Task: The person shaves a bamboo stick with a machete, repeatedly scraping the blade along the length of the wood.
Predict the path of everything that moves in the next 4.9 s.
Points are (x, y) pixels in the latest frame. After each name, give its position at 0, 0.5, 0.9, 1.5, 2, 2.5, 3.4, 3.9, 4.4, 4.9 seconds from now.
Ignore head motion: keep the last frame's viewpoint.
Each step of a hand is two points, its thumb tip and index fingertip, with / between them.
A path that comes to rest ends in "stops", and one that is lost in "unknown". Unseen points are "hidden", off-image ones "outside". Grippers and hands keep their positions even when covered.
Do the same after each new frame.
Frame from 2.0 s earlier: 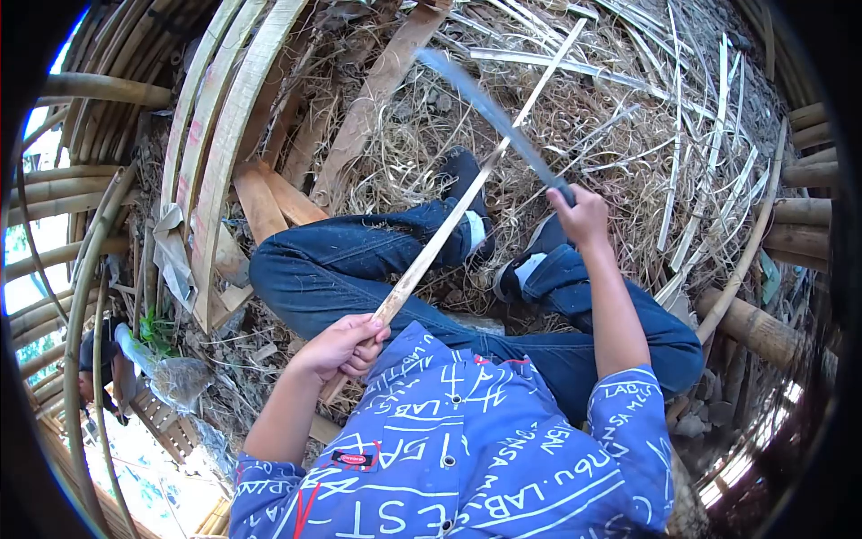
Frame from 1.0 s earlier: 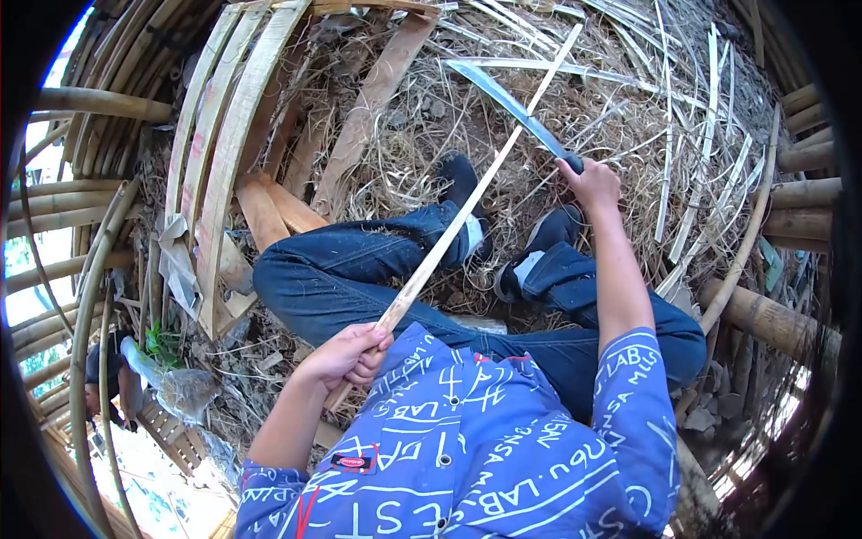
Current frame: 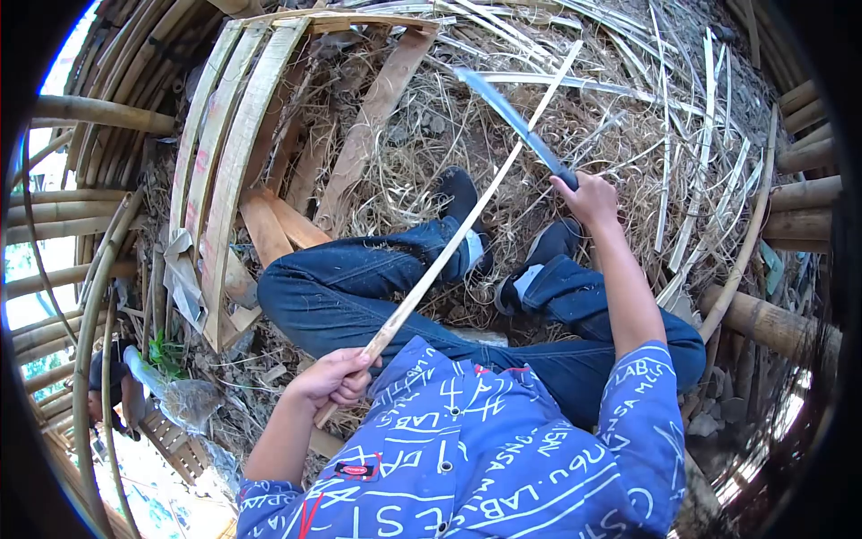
machete with dark handle: (523, 129) (492, 177) (525, 145) (520, 153) (543, 138) (541, 141) (468, 197) (398, 264) (412, 261) (428, 234)
right hand: (553, 173)/(578, 181) (535, 216)/(562, 214) (561, 182)/(589, 186) (573, 200)/(595, 206) (577, 179)/(599, 186) (572, 183)/(591, 190) (502, 247)/(516, 257) (444, 310)/(475, 306) (455, 317)/(484, 311) (474, 291)/(504, 295)

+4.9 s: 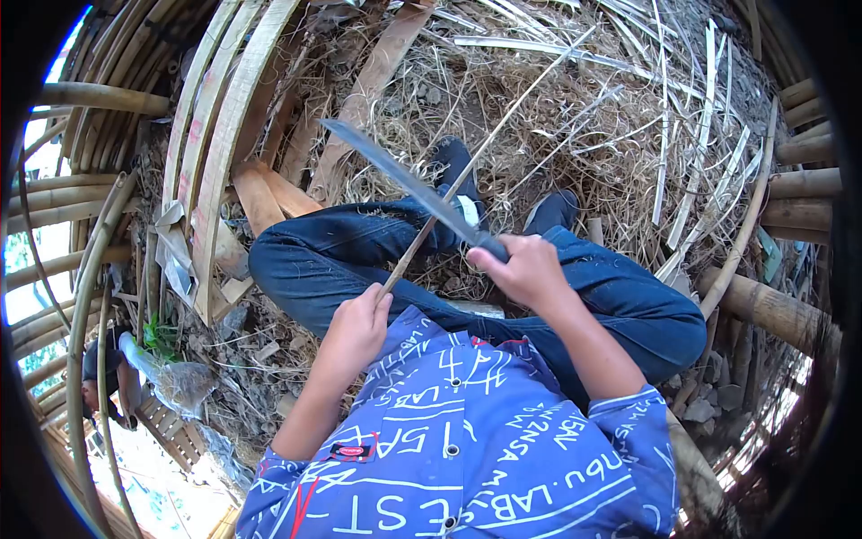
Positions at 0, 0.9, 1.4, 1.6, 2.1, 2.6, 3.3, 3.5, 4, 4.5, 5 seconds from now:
long bamboo stick: (455, 186) (450, 186) (451, 181) (455, 184) (461, 182) (461, 177) (454, 181) (466, 186) (465, 169) (471, 175) (465, 182)
machete with dark handle: (423, 194) (404, 192) (382, 218) (456, 156) (454, 151) (461, 139) (432, 161) (514, 115) (396, 207) (415, 173) (413, 185)
left hand: (390, 292)/(383, 301) (388, 282)/(380, 291) (385, 283)/(377, 288) (395, 286)/(388, 290) (391, 287)/(387, 291) (388, 288)/(379, 293) (378, 295)/(372, 298) (378, 308)/(373, 311) (392, 285)/(391, 301) (402, 285)/(399, 299) (402, 286)/(400, 301)
right hand: (471, 251)/(501, 259) (465, 239)/(493, 242) (444, 258)/(480, 256) (492, 204)/(518, 216) (493, 199)/(519, 213) (496, 186)/(524, 199) (484, 204)/(517, 205) (536, 154)/(557, 174) (450, 256)/(481, 259) (465, 237)/(485, 248) (466, 247)/(494, 257)

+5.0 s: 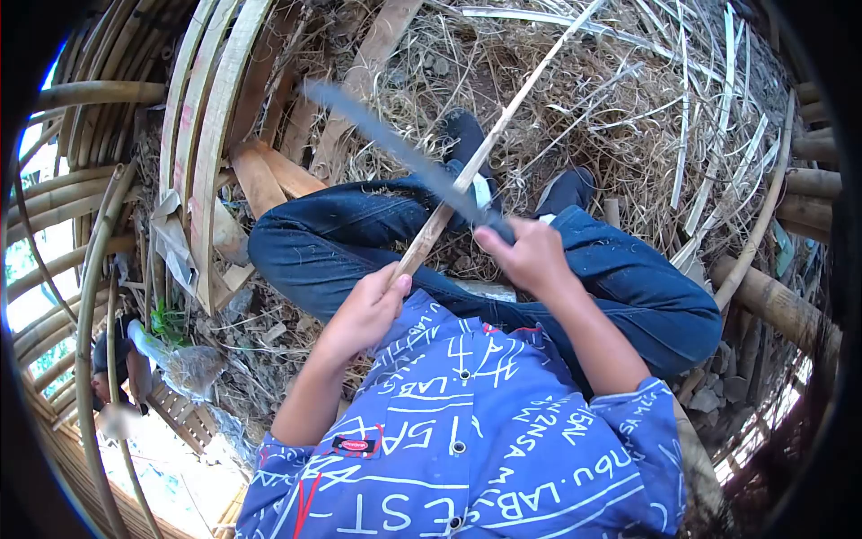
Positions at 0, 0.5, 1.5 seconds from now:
machete with dark handle: (420, 163) (418, 175) (482, 125)
right hand: (479, 231)/(507, 240) (467, 243)/(499, 245) (526, 180)/(551, 195)

